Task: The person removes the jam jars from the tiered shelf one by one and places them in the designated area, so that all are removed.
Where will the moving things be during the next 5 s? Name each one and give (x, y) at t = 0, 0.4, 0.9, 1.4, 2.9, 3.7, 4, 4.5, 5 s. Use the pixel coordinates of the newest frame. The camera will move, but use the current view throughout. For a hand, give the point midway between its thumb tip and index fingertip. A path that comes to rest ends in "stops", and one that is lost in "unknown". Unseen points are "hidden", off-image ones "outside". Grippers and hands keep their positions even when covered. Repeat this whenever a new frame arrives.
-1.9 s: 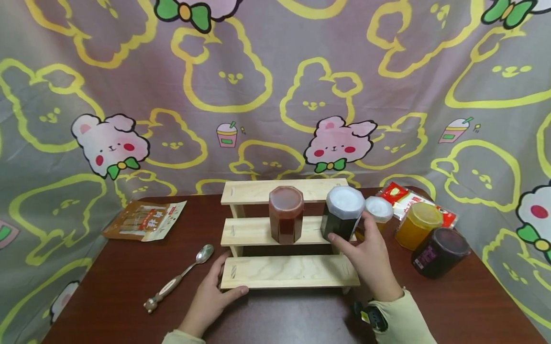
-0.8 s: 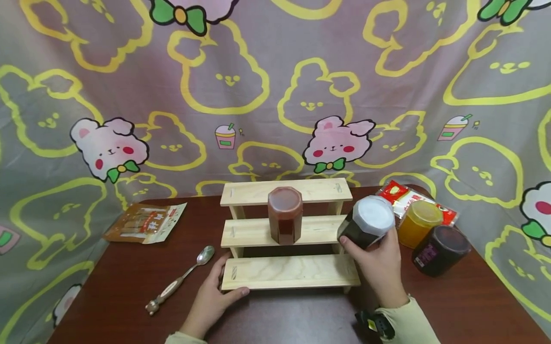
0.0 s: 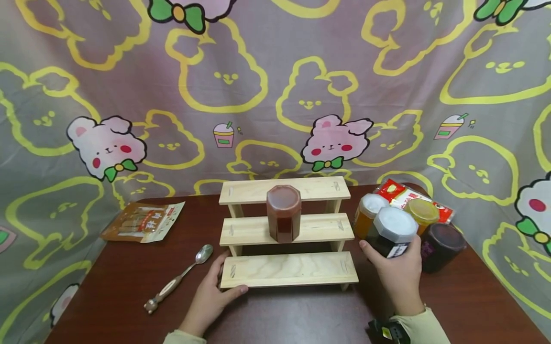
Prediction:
dark jam jar with white lid: (391, 233) (390, 237) (385, 243) (380, 245) (375, 245) stops
right hand: (384, 235) (385, 239) (386, 242) (383, 243) (394, 226) (361, 220) (340, 221) (319, 219) (292, 221)

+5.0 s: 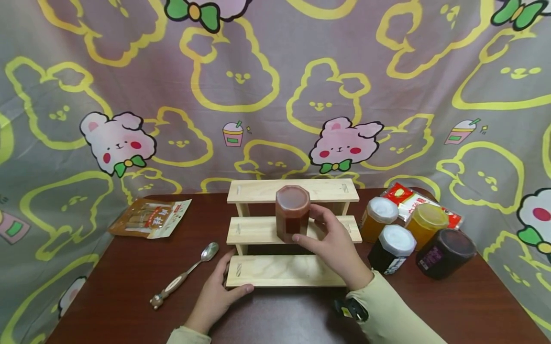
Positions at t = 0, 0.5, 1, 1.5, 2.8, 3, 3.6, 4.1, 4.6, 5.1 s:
red jam jar: (293, 214) (293, 212) (301, 216) (311, 226) (356, 251) (363, 254) (388, 263) (411, 273) (425, 286) (444, 291)
right hand: (300, 222) (288, 218) (296, 222) (305, 230) (349, 253) (356, 256) (381, 265) (404, 273) (423, 286) (442, 292)

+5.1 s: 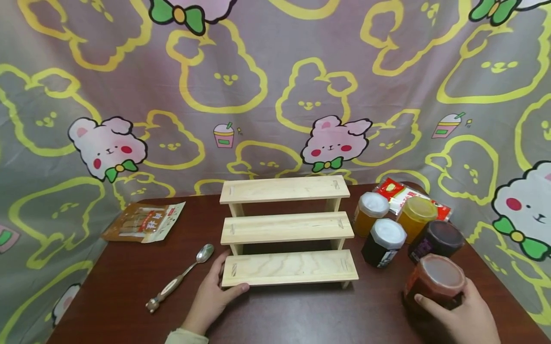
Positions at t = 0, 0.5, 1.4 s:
red jam jar: (434, 282) (450, 284) (461, 275)
right hand: (433, 283) (450, 286) (462, 274)

